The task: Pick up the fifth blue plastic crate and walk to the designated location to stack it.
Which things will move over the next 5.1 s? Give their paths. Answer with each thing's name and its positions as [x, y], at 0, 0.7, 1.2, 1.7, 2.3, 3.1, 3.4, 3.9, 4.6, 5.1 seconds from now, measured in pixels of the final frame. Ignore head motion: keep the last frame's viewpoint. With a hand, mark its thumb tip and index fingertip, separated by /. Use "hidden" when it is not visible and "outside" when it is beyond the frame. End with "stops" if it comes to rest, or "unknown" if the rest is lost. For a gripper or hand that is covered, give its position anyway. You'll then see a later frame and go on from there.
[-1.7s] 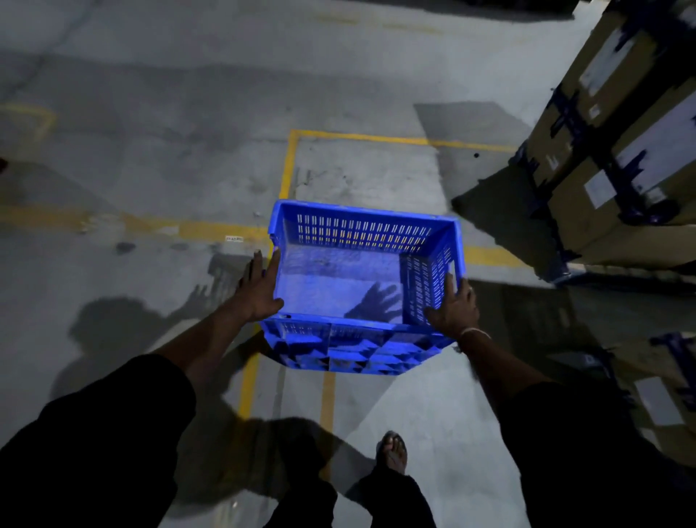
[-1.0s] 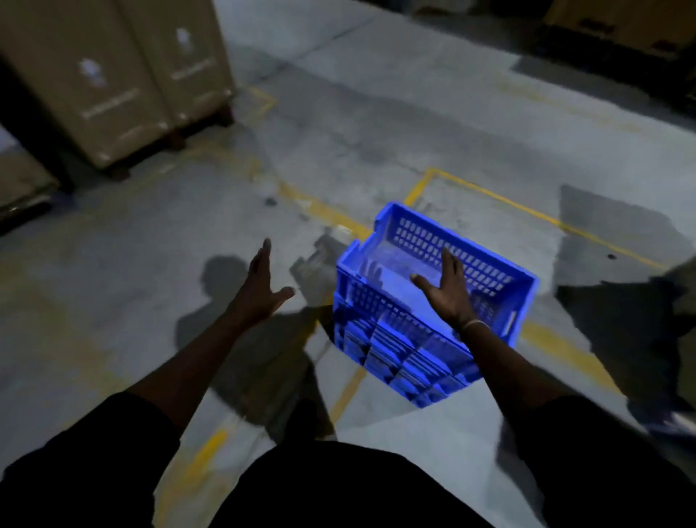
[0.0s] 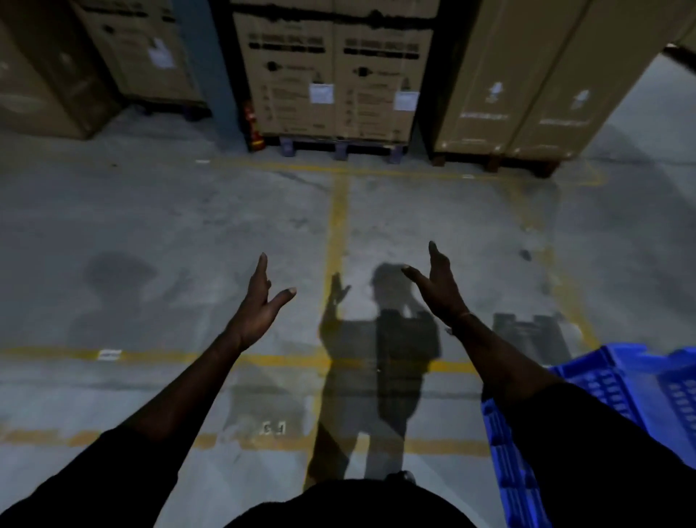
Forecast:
left hand: [289, 289]/[261, 253] outside outside outside outside outside outside outside outside outside
right hand: [401, 267]/[429, 243] [83, 285]/[123, 250] outside outside outside outside outside outside outside outside

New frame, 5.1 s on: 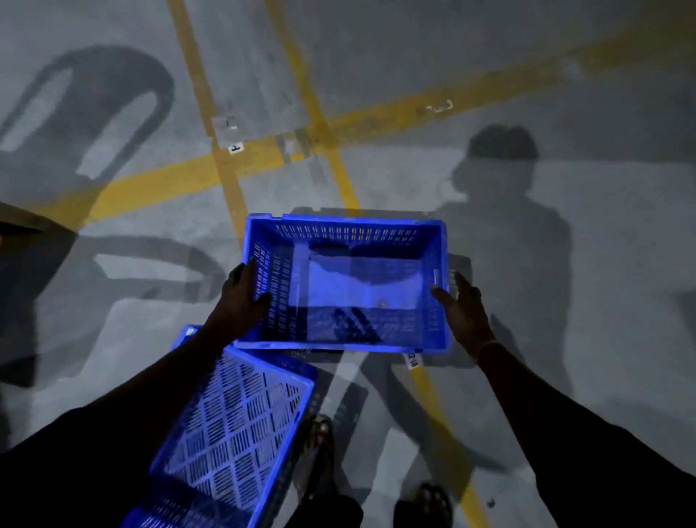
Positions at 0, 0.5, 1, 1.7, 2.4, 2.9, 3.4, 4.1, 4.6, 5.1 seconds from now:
blue plastic crate with solid bottom: [346, 283] [346, 286] [363, 261] [576, 281] hidden hidden hidden hidden hidden hidden
left hand: [269, 294]/[248, 262] [268, 277]/[248, 245] [251, 234]/[237, 188] unknown
right hand: [431, 286]/[453, 274] [422, 287]/[447, 261] [484, 273]/[512, 235] unknown

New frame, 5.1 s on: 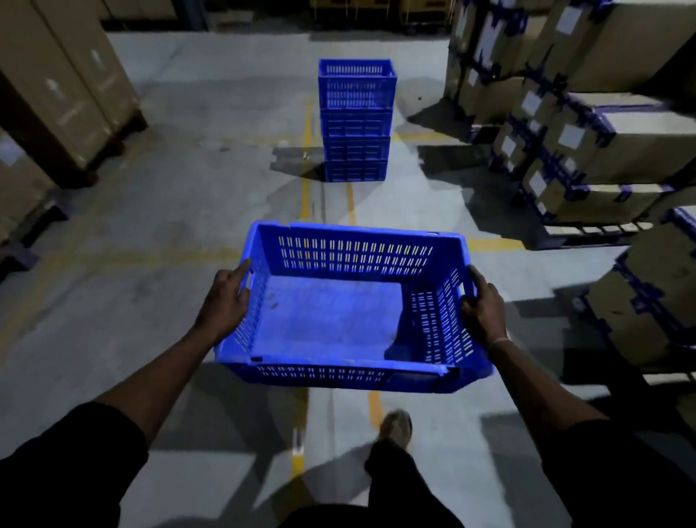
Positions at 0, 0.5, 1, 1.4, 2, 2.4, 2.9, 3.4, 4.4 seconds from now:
blue plastic crate with solid bottom: [356, 308] [379, 172] [367, 106] [363, 69] [367, 35] [362, 33] [358, 33] stops
left hand: [242, 295]/[244, 265] [297, 168]/[296, 148] [304, 105]/[303, 90] [309, 62]/[308, 50] [322, 33]/[320, 23] [321, 31]/[319, 23] [321, 31]/[319, 29] [321, 32]/[319, 29] [324, 43]/[318, 32]
right hand: [470, 304]/[471, 273] [456, 164]/[459, 148] [428, 95]/[430, 81] [415, 64]/[418, 52] [411, 32]/[411, 22] [401, 27]/[402, 19] [394, 29]/[396, 23] [394, 29]/[396, 23] [393, 39]/[397, 26]

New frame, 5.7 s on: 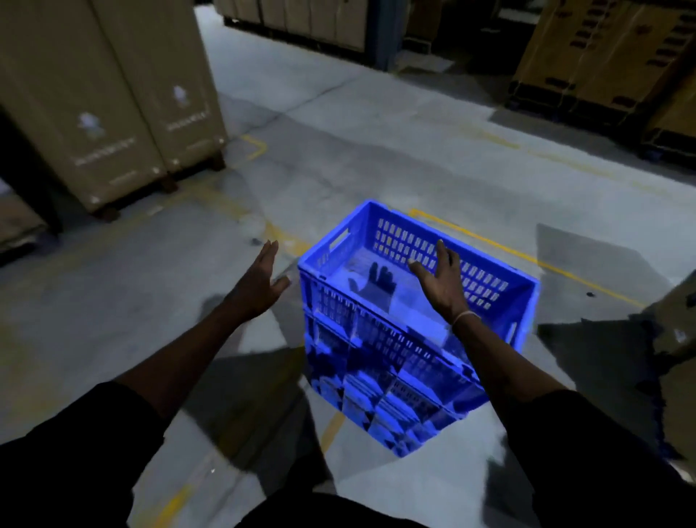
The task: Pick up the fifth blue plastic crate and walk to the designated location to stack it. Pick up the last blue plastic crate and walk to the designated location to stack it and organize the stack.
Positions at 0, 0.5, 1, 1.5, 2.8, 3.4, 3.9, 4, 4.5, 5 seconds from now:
left hand: [285, 280]/[270, 245] [181, 349]/[143, 319] outside unknown
right hand: [410, 262]/[436, 242] [314, 275]/[334, 248] [95, 385]/[128, 329] outside unknown

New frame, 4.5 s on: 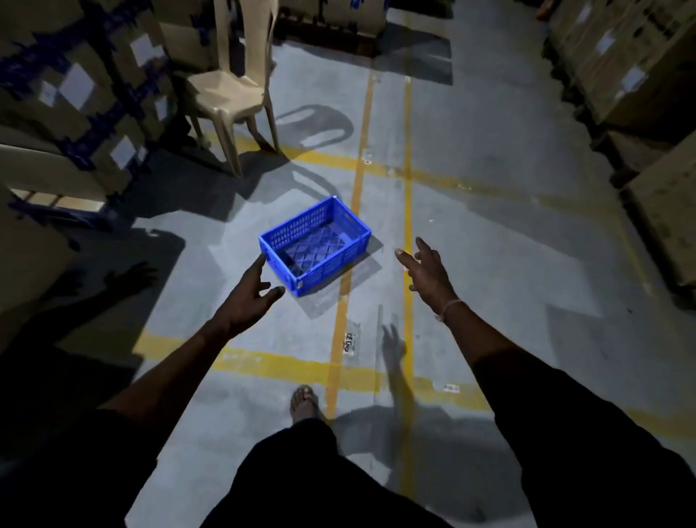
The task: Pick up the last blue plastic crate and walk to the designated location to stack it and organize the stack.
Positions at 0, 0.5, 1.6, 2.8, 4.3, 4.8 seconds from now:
blue plastic crate with lattice bottom: [315, 245] [315, 245] [315, 243] [303, 242] [331, 488] outside
left hand: [285, 288]/[265, 252] [302, 210]/[285, 189] [297, 246]/[281, 239] [271, 245]/[253, 237] outside outside
right hand: [397, 249]/[415, 238] [383, 172]/[396, 173] [344, 212]/[348, 207] [348, 195]/[344, 179] [302, 346]/[261, 345] outside

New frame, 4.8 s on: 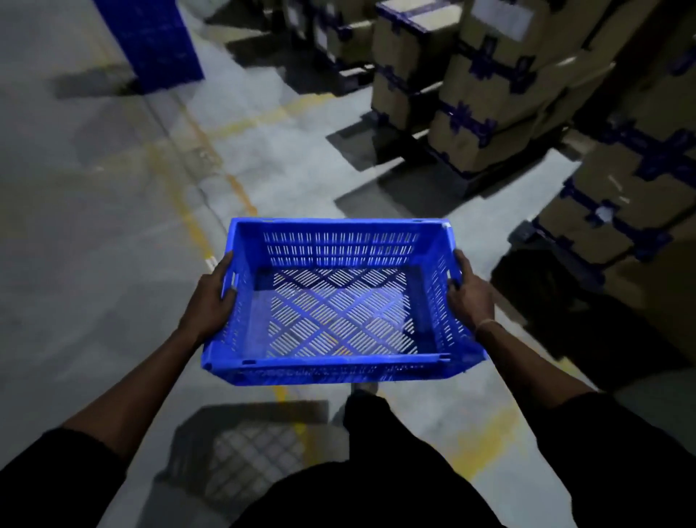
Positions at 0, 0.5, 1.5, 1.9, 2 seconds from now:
blue plastic crate with lattice bottom: [343, 302] [265, 171] [141, 31] outside outside
left hand: [233, 290]/[231, 254] [165, 188]/[150, 156] [61, 30]/[47, 5] outside outside
right hand: [455, 286]/[461, 252] [348, 138]/[343, 110] [204, 8]/outside outside outside

